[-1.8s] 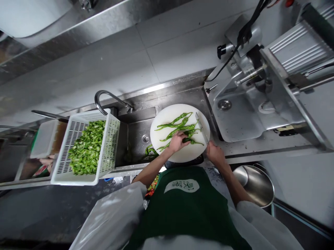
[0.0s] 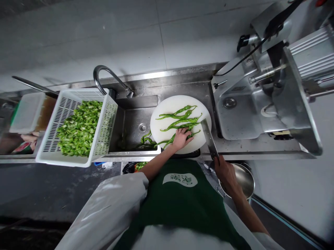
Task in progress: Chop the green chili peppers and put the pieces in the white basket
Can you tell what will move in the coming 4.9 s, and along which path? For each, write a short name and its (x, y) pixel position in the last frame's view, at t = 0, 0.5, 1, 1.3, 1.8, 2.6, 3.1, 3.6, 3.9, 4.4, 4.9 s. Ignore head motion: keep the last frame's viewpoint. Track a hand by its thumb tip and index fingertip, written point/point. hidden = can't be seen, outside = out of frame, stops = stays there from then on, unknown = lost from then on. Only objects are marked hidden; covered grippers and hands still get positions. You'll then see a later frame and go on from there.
steel cleaver: (209, 138) (204, 139) (198, 141) (200, 141) (198, 139) (203, 140) (201, 133) (199, 130) stops
left hand: (192, 138)/(191, 135) (188, 137)/(187, 135) (188, 140)/(188, 135) (188, 140)/(188, 136) (187, 139)/(189, 135) (183, 127)/(185, 125) (182, 127)/(185, 123) (186, 126)/(187, 121) (185, 125)/(189, 121) (186, 125)/(189, 122) (189, 124)/(189, 121)
right hand: (216, 159)/(216, 161) (213, 159)/(212, 159) (209, 160)/(209, 162) (212, 157)/(212, 161) (207, 153)/(208, 157) (210, 156)/(210, 160) (207, 151)/(209, 154) (206, 148)/(208, 151) (207, 146)/(208, 149) (205, 141)/(206, 145) (205, 141)/(206, 145)

